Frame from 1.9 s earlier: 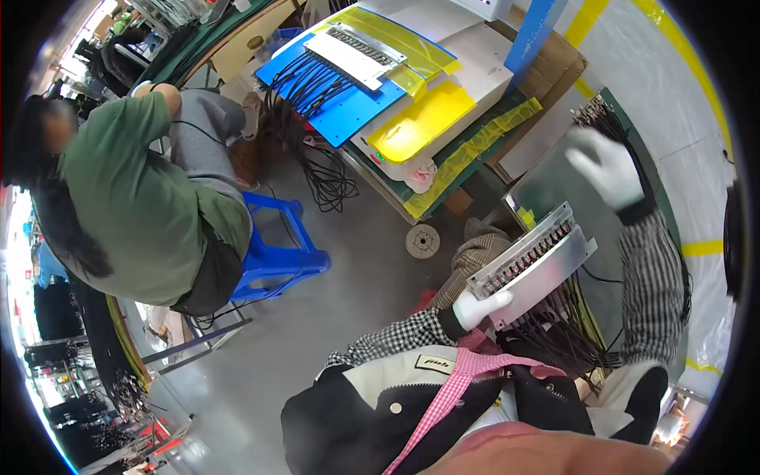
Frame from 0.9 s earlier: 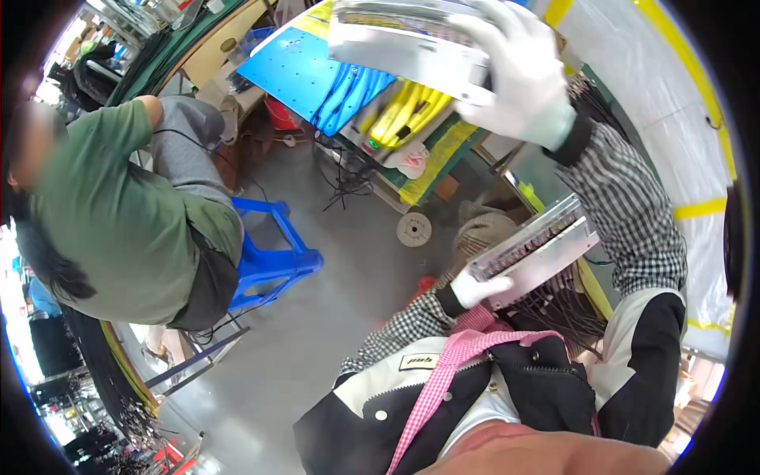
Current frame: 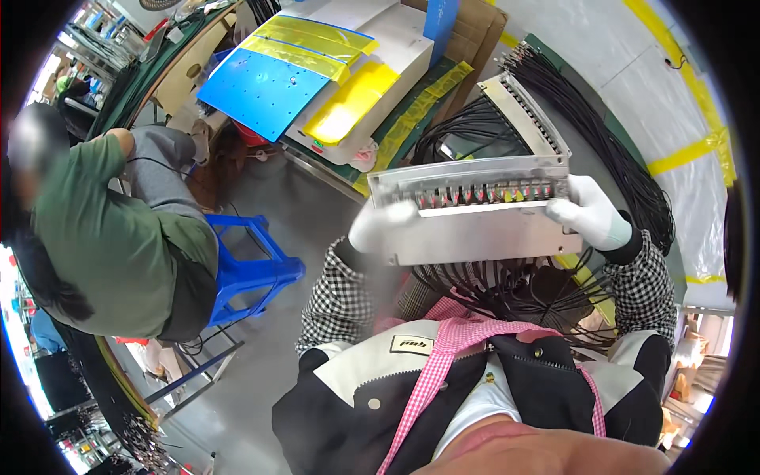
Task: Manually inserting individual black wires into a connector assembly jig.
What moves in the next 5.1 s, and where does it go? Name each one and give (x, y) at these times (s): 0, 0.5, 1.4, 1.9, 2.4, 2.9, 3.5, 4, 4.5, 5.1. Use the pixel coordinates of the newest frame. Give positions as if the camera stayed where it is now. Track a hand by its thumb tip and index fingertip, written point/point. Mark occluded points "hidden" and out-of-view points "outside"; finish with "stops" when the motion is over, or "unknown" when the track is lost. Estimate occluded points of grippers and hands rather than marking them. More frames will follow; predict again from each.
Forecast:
metal connector jig with hinged lid: (473, 214) (340, 16) (290, 45) (285, 54) (281, 55) (281, 59) (280, 57) (279, 57) (282, 49) (276, 62)
bunch of black wires: (505, 291) (310, 190) (195, 156) (186, 156) (175, 151) (170, 153) (169, 149) (167, 147) (161, 143) (163, 155)
left hand: (417, 225)/(428, 173) (278, 259)/(365, 268) (185, 195)/(204, 158) (179, 202)/(195, 165) (165, 191)/(182, 154) (160, 182)/(177, 145) (161, 185)/(176, 149) (158, 178)/(175, 140) (152, 162)/(171, 127) (155, 183)/(171, 143)
right hand: (559, 207)/(538, 197) (430, 18)/outside (321, 29)/(323, 34) (309, 44)/(313, 49) (307, 45)/(308, 51) (303, 52)/(306, 58) (299, 51)/(304, 56) (299, 51)/(305, 57) (300, 41)/(306, 51) (297, 58)/(303, 68)

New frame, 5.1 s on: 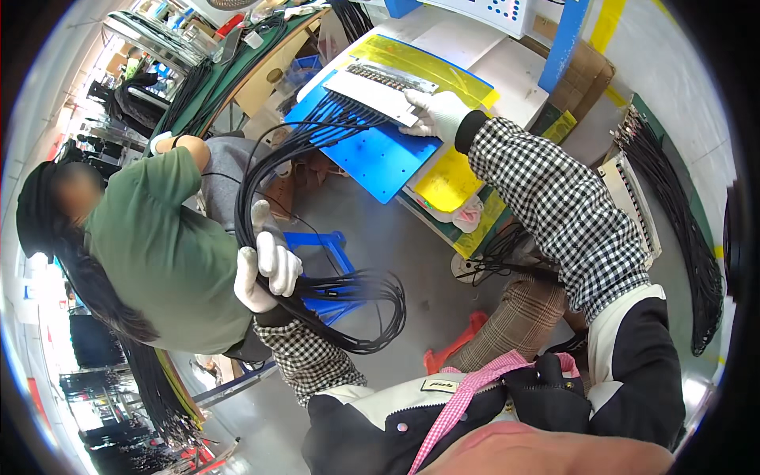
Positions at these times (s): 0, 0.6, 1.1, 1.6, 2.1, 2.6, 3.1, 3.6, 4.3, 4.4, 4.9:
metal connector jig with hinged lid: (629, 207) (629, 207) (629, 207) (629, 207) (629, 207) (629, 207) (629, 207) (629, 207) (629, 207) (629, 207) (616, 224)
metal connector jig with hinged lid: (378, 91) (380, 88) (380, 91) (383, 94) (383, 93) (384, 94) (429, 61) stops
bunch of black wires: (505, 251) (505, 251) (505, 251) (505, 251) (505, 251) (505, 251) (505, 251) (505, 251) (505, 251) (505, 251) (569, 277)
bunch of black wires: (248, 196) (250, 189) (248, 189) (251, 189) (258, 197) (286, 204) (395, 135) stops
left hand: (244, 248)/(263, 199) (247, 232)/(263, 189) (245, 227)/(262, 182) (245, 228)/(263, 186) (255, 232)/(273, 194) (285, 252)/(295, 231) (385, 239)/(369, 218) (446, 220)/(414, 199) (474, 152)/(495, 147) (517, 155)/(532, 165) (548, 282)/(529, 285)
right hand: (405, 94)/(408, 103) (409, 91)/(412, 98) (408, 92)/(412, 99) (403, 100)/(408, 107) (398, 113)/(410, 118) (418, 122)/(433, 132) (639, 242)/(630, 234) (688, 279)/(683, 271) (656, 280)/(666, 264) (645, 283)/(659, 259) (630, 264)/(649, 227)

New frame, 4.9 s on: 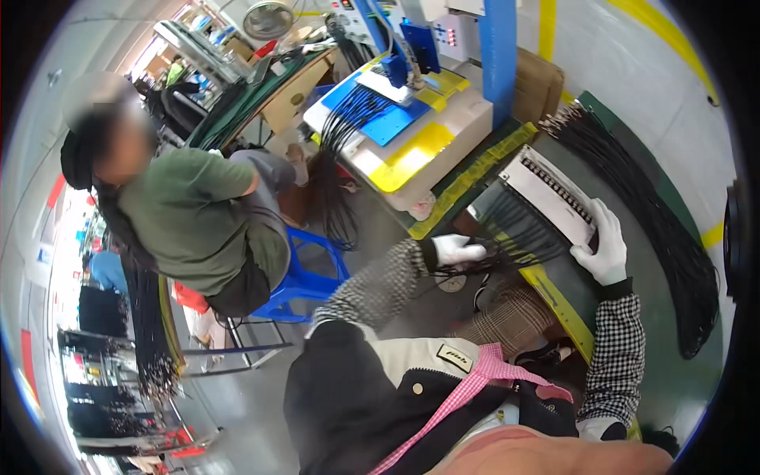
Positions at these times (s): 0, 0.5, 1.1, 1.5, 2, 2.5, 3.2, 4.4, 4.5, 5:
metal connector jig with hinged lid: (549, 196) (543, 203) (606, 265) (607, 269) (592, 272) (596, 266) (599, 270) (599, 270) (598, 271) (588, 233)
bunch of black wires: (499, 243) (534, 274) (568, 332) (538, 358) (576, 329) (592, 288) (629, 135) hidden hidden hidden
left hand: (484, 253)/(474, 262) (531, 297)/(531, 317) (557, 343)/(557, 360) (560, 347)/(563, 359) (569, 336)/(570, 355) (566, 301)/(569, 324) (602, 93)/(612, 103) (614, 223)/(613, 193) (606, 244)/(610, 206) (556, 240)/(564, 193)
right hand: (576, 238)/(590, 197) (582, 230)/(597, 226) (657, 296)/(658, 288) (491, 152)/(488, 139) (617, 264)/(619, 250) (634, 254)/(637, 241) (705, 322)/(713, 301) (672, 271)/(685, 249) (667, 286)/(680, 266) (661, 390)/(674, 383)

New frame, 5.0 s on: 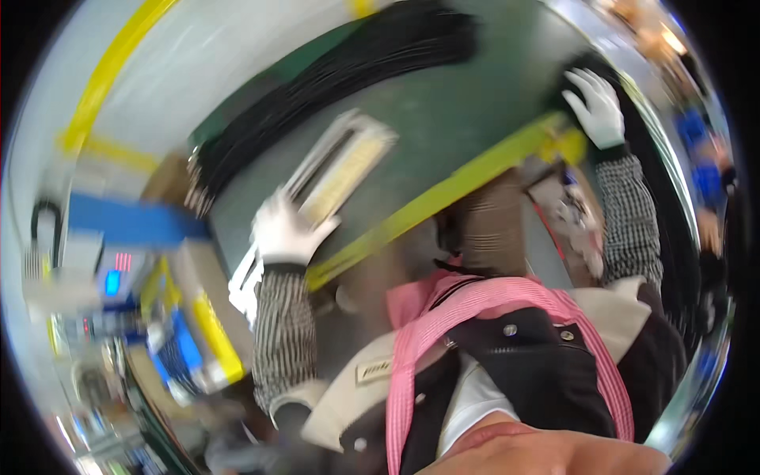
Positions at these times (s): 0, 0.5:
metal connector jig with hinged lid: (338, 169) (268, 185)
left hand: (333, 220)/(284, 191) (297, 221)/(249, 231)
right hand: (571, 95)/(571, 73) (595, 94)/(598, 96)

